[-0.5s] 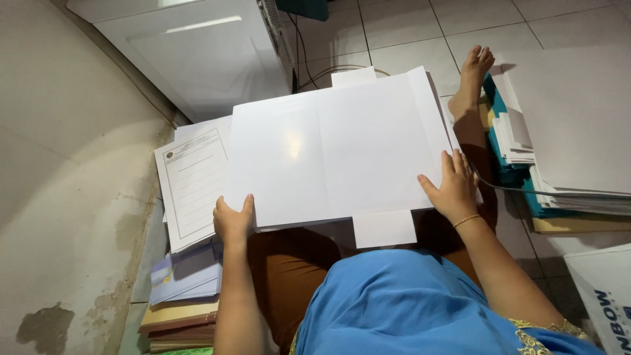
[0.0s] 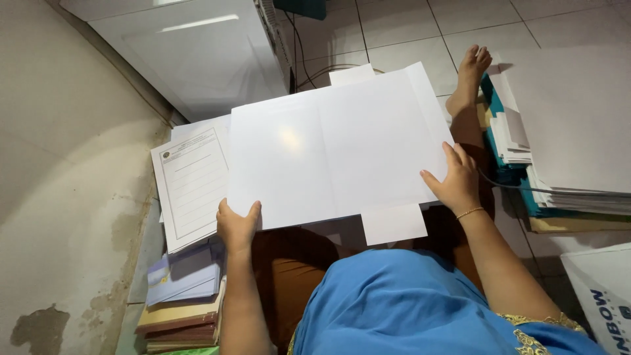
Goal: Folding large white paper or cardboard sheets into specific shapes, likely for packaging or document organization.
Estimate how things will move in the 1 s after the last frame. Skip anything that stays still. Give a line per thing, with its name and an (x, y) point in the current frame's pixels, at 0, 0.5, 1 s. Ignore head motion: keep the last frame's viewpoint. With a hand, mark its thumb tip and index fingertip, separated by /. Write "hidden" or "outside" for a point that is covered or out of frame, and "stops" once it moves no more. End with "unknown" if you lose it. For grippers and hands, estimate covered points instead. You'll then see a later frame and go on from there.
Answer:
stack of large white die-cut folder sheets: (340, 149) (349, 146) (368, 147)
left hand: (257, 205)/(227, 202) (266, 197)/(229, 190) (364, 194)/(339, 171)
right hand: (423, 173)/(444, 144) (428, 173)/(445, 153) (370, 187)/(388, 166)

